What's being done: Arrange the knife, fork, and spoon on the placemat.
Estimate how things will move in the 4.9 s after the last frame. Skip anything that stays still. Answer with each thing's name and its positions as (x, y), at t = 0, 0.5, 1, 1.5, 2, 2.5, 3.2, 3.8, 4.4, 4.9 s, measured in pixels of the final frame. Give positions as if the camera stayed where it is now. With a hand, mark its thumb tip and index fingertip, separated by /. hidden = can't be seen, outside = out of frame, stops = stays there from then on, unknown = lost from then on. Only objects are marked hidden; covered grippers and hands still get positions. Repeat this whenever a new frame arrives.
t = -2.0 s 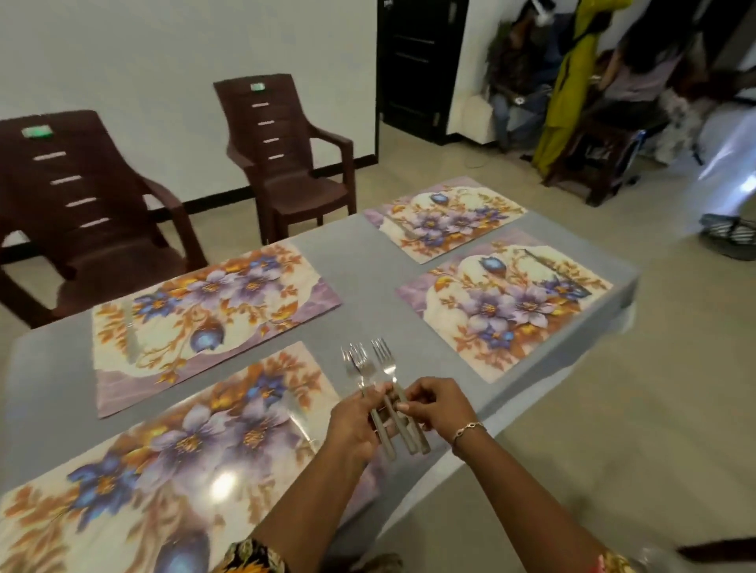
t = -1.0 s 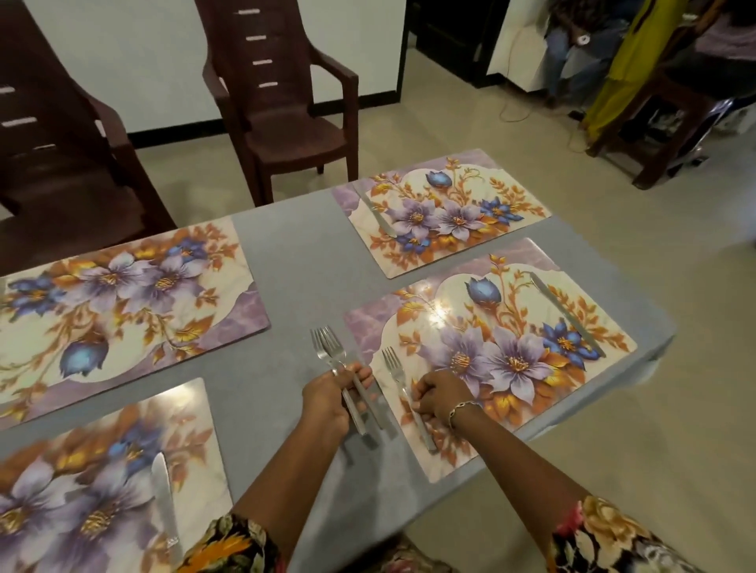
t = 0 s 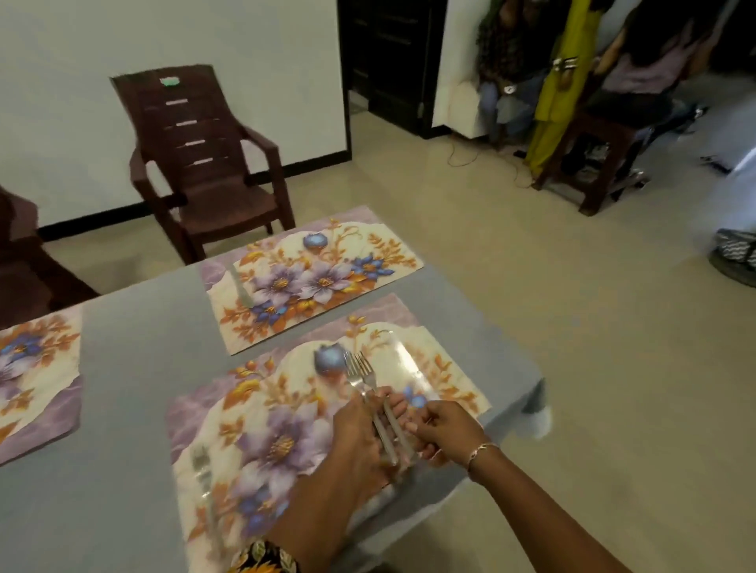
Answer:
steel fork: (385, 405) (544, 326) (557, 231) (511, 171) (442, 150) (360, 143) (326, 158) (368, 202) (377, 212) (374, 198)
steel fork: (371, 408) (530, 328) (547, 233) (504, 177) (437, 159) (361, 153) (334, 166) (400, 189) (403, 189) (339, 197)
left hand: (381, 396)/(390, 395) (535, 319)/(547, 319) (546, 231)/(556, 228) (499, 177)/(502, 173) (433, 160)/(430, 157) (352, 155)/(349, 153) (324, 176)/(319, 175) (401, 206)/(393, 201) (402, 205)/(398, 203) (342, 214)/(330, 219)
right hand: (407, 427)/(421, 436) (580, 348)/(588, 351) (586, 242)/(590, 241) (527, 178)/(529, 178) (454, 152)/(457, 147) (361, 149)/(363, 144) (324, 177)/(322, 171) (358, 220)/(360, 207) (368, 230)/(368, 218) (337, 212)/(334, 199)

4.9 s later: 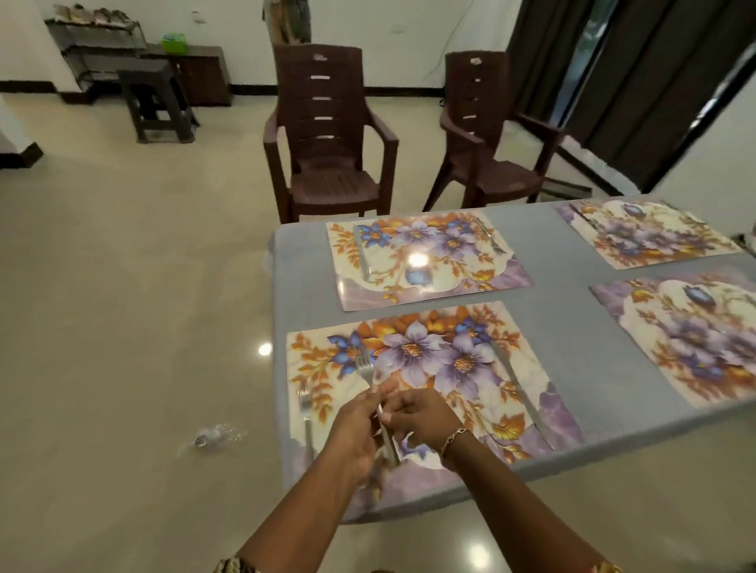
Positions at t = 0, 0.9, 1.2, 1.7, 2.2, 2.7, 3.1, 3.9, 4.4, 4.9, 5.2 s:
steel fork: (378, 404) (750, 383) (722, 349) (664, 334) (668, 350) (677, 356) (677, 356) hidden hidden hidden hidden
left hand: (379, 387)/(399, 387) (745, 389)/outside (689, 350)/(671, 345) (645, 360)/(618, 316) (657, 366)/(621, 315) (700, 332)/(645, 323) outside outside outside outside outside
right hand: (382, 418)/(385, 423) (744, 395)/(723, 389) (713, 364)/(726, 375) (664, 343)/(656, 342) (662, 357)/(667, 361) (696, 352)/(708, 363) outside outside outside outside outside

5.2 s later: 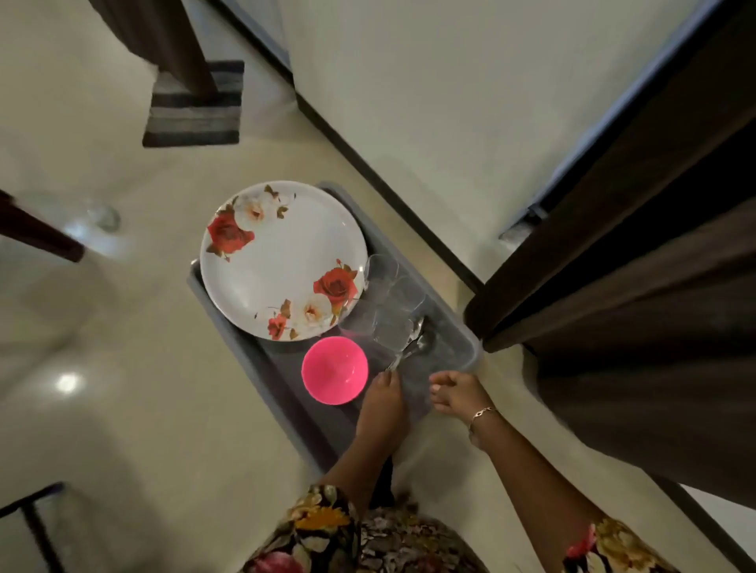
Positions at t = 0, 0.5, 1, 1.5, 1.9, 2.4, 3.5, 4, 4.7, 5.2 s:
steel spoon: hidden hidden hidden (463, 431) outside outside outside outside outside outside
steel spoon: hidden hidden hidden (433, 407) outside outside outside outside hidden hidden
left hand: (398, 414)/(395, 393) (392, 384)/(390, 386) (400, 380)/(398, 364) (420, 472)/(425, 457) outside outside outside outside outside outside
right hand: (433, 390)/(427, 384) (437, 360)/(434, 352) (452, 369)/(447, 362) (435, 444)/(437, 451) (186, 525)/(154, 532) outside outside outside outside outside

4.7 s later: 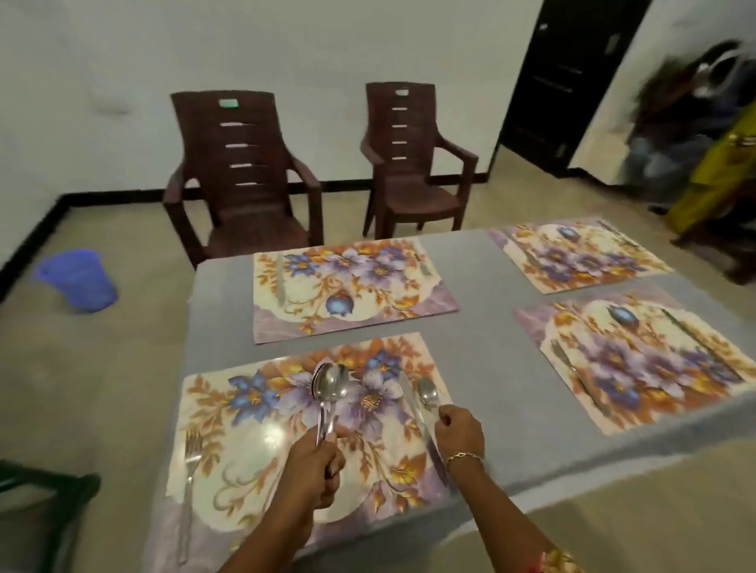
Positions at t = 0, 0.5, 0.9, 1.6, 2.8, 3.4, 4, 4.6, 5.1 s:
steel spoon: (332, 408) (331, 428) (361, 424) (436, 408) (732, 358) (706, 338) stops
steel spoon: hidden hidden hidden hidden (651, 318) (668, 313) (739, 318) outside outside
steel spoon: hidden hidden hidden hidden (649, 318) (667, 314) (738, 319) outside outside
left hand: (329, 434)/(347, 436) (337, 459)/(356, 457) (367, 448)/(385, 445) (444, 430)/(461, 431) (655, 333)/(673, 339) (675, 329)/(689, 327) (745, 328)/outside outside outside
right hand: (446, 421)/(444, 431) (438, 406)/(436, 406) (434, 408)/(442, 414) (471, 412)/(469, 418) (738, 366)/(740, 366) (712, 343)/(717, 341) (749, 339)/outside outside outside

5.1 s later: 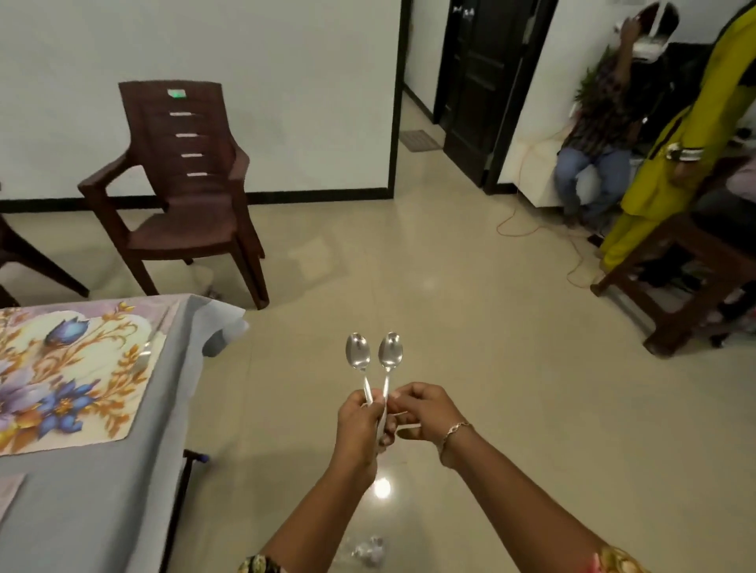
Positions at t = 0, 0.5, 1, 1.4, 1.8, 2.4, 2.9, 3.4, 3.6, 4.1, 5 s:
steel spoon: (386, 380) (433, 301) (317, 222) (224, 211) (132, 195) outside outside outside outside outside hidden
steel spoon: (366, 382) (403, 316) (278, 233) (196, 227) (113, 218) outside outside outside outside outside outside
left hand: (381, 404)/(390, 404) (412, 320)/(423, 317) (286, 242)/(285, 228) (207, 231)/(200, 223) (128, 223)/(117, 215) outside outside outside outside outside outside
right hand: (390, 397)/(389, 403) (422, 308)/(426, 311) (313, 232)/(310, 231) (229, 223)/(221, 223) (144, 206)/(140, 206) outside outside outside outside outside outside

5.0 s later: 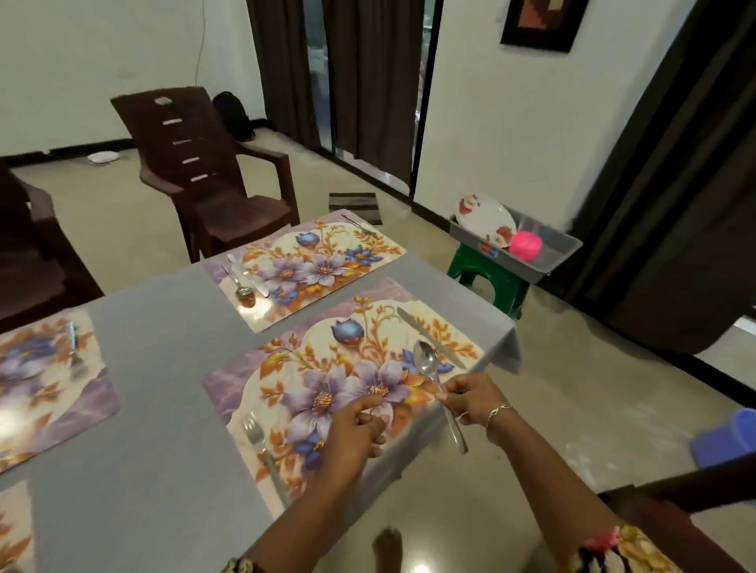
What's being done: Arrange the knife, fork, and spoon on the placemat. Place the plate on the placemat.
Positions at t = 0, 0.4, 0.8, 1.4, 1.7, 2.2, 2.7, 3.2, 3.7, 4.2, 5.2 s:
steel spoon: (441, 393) (447, 327) (437, 322) (438, 321) (438, 321) hidden hidden hidden hidden hidden hidden
stack of white rose-patterned plates: (487, 221) (487, 221) (487, 221) (487, 221) (487, 221) (487, 221) (487, 221) (487, 221) (488, 219) (480, 236) (478, 240)
left hand: (375, 426)/(384, 406) (390, 346)/(394, 336) (390, 332)/(390, 324) (419, 321)/(421, 315) (483, 291)/(485, 286) (544, 254)/(548, 253) (533, 209)/(537, 209) (522, 196)/(523, 198) (482, 189)/(484, 186) (471, 200)/(467, 200) (474, 189)/(469, 194)
right hand: (437, 399)/(445, 401) (456, 338)/(453, 333) (438, 327)/(438, 322) (446, 315)/(458, 317) (502, 295)/(516, 296) (584, 259)/(591, 265) (566, 223)/(575, 221) (556, 205)/(561, 202) (525, 200)/(528, 195) (507, 209)/(508, 206) (506, 224)/(508, 230)

